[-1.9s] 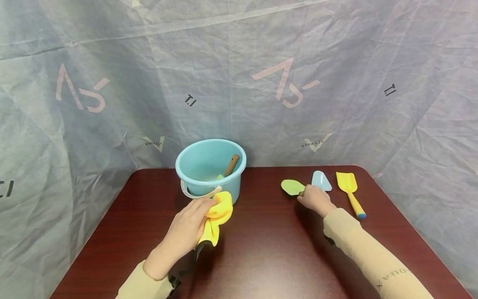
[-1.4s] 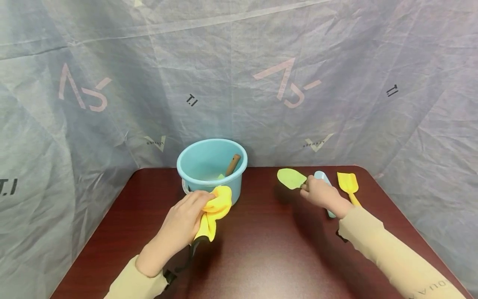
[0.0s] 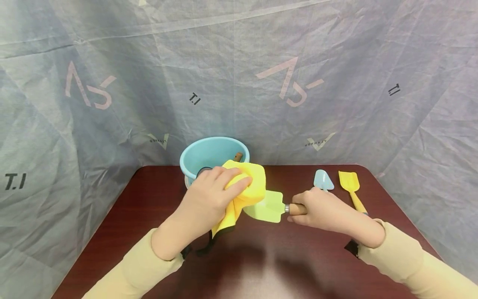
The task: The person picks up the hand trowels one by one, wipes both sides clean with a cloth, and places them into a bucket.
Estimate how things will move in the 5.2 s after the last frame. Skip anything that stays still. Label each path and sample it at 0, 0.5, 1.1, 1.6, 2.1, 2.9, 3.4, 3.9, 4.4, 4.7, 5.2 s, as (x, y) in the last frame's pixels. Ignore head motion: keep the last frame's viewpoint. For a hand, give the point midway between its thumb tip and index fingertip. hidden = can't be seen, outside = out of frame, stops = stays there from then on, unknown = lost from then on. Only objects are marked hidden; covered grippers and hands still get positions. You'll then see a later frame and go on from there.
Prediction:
yellow and dark grey cloth: (240, 193) (248, 204) (247, 203) (238, 205) (228, 206) (209, 210) (203, 204) (231, 198) (248, 201) stops
green trowel with wooden handle: (276, 208) (280, 213) (282, 212) (272, 214) (273, 214) (274, 216) (274, 214) (272, 213) (287, 212) stops
left hand: (243, 185) (257, 205) (258, 212) (249, 216) (238, 213) (214, 213) (209, 208) (240, 199) (259, 208) (263, 212) (262, 216)
right hand: (299, 217) (293, 222) (289, 220) (292, 221) (297, 222) (298, 224) (298, 223) (294, 222) (288, 221) (292, 220) (293, 221)

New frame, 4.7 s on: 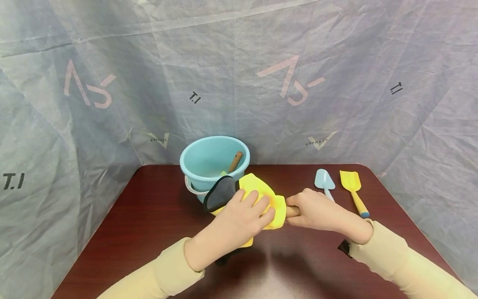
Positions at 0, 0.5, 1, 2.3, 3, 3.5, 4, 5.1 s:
yellow and dark grey cloth: (250, 203) (249, 204) (240, 206) (212, 215) (217, 196) (244, 195) (252, 203) (239, 204)
green trowel with wooden handle: (290, 212) (288, 214) (276, 215) (278, 214) (277, 214) (279, 216) (291, 214) (273, 215)
left hand: (263, 212) (262, 216) (254, 217) (217, 220) (227, 197) (254, 200) (265, 211) (254, 215)
right hand: (293, 219) (293, 220) (295, 224) (303, 224) (301, 224) (295, 223) stops

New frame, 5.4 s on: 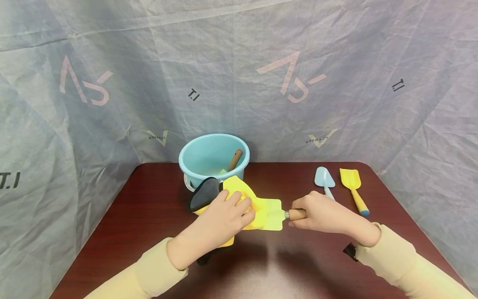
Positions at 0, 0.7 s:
yellow and dark grey cloth: (231, 204) (215, 206)
left hand: (244, 212) (226, 211)

